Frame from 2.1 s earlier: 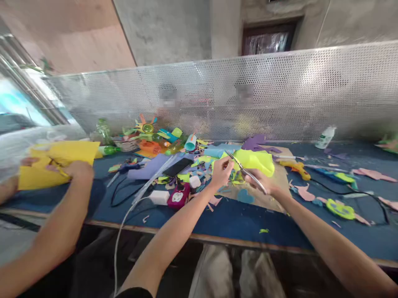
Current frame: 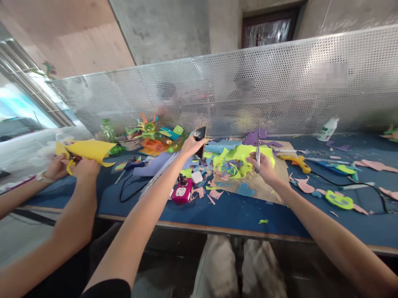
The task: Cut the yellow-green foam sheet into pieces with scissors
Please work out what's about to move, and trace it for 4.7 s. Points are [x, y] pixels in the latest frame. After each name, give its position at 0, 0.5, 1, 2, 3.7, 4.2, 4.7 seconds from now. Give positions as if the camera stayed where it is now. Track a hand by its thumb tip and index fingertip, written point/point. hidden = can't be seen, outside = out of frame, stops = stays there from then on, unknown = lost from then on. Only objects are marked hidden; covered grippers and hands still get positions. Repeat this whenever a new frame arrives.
metal scissors: [258, 152] [255, 152] [256, 152] [261, 150] [268, 145] [262, 145] [260, 148]
black smartphone: [200, 142] [233, 160] [236, 168] [236, 168] hidden [175, 164] [176, 164]
left hand: [206, 141]/[201, 144] [239, 159]/[229, 150] [237, 169]/[228, 153] [239, 167]/[227, 152] unknown
right hand: [247, 159]/[251, 156] [247, 161]/[254, 162] [248, 160]/[255, 162] [253, 158]/[258, 159] [260, 154]/[265, 155] [257, 155]/[261, 157] [254, 155]/[258, 157]

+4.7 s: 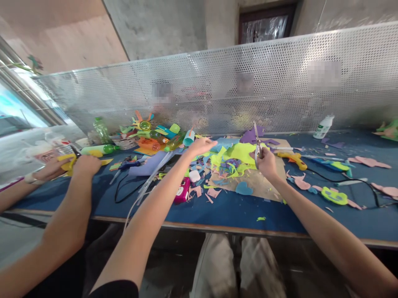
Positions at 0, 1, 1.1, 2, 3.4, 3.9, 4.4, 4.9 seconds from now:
metal scissors: [257, 146] [253, 152] [253, 153] [254, 153] [273, 143] [278, 139] [262, 144] [256, 149]
yellow-green foam sheet: [240, 154] [237, 152] [237, 153] [237, 152] [245, 156] [248, 158] [244, 157] [240, 155]
right hand: [251, 153]/[256, 154] [247, 157]/[248, 156] [247, 157]/[248, 156] [244, 159]/[249, 157] [268, 157]/[270, 152] [267, 150]/[272, 147] [253, 154]/[259, 152] [248, 160]/[253, 157]

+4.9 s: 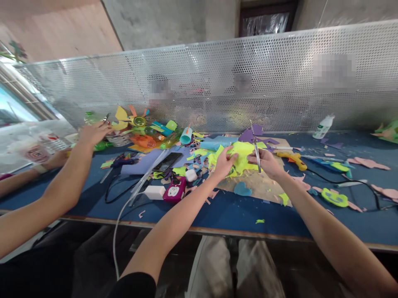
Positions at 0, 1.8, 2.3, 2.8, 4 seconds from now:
metal scissors: [256, 148] [255, 144] [249, 147] [249, 149] [242, 161]
yellow-green foam sheet: [241, 155] [240, 153] [240, 152] [239, 154] [243, 147]
left hand: [239, 154]/[234, 147] [244, 155]/[243, 160] [245, 156]/[239, 161] unknown
right hand: [247, 160]/[253, 157] [249, 156]/[251, 154] [247, 158]/[250, 155] [244, 159]/[252, 161] [237, 167]/[242, 171]

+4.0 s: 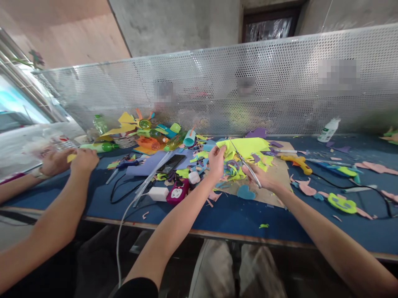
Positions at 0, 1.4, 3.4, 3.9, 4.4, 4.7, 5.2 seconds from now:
yellow-green foam sheet: [246, 150] [247, 151] [251, 155] [252, 155] stops
left hand: [227, 146]/[225, 149] [232, 149]/[232, 145] [237, 157]/[235, 157] [240, 162]/[240, 162] unknown

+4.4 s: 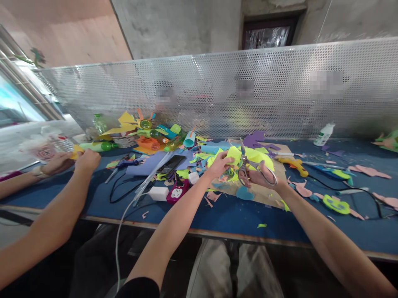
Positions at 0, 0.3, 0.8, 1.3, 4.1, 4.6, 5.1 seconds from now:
metal scissors: [248, 163] [246, 163] [247, 163] [247, 164] [264, 163] [259, 162] [263, 157]
yellow-green foam sheet: [252, 156] [252, 156] [254, 157] [253, 157] [262, 154] stops
right hand: [262, 161]/[245, 180] [260, 162]/[246, 181] [257, 164]/[250, 177] [258, 162]/[248, 179] [254, 161]/[250, 157] [248, 165]/[245, 157] [250, 160]/[248, 157]

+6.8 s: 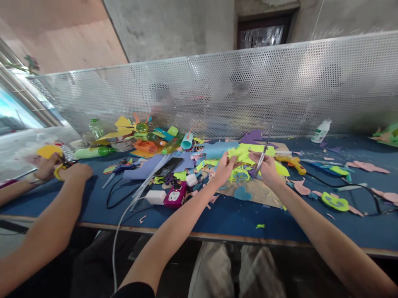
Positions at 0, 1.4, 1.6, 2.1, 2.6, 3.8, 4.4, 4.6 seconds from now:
metal scissors: [261, 159] [260, 157] [261, 156] [259, 156] [259, 157] hidden [244, 166] [244, 166]
small yellow-green foam piece: [239, 154] [239, 155] [239, 155] [237, 156] [238, 157] [229, 155] stops

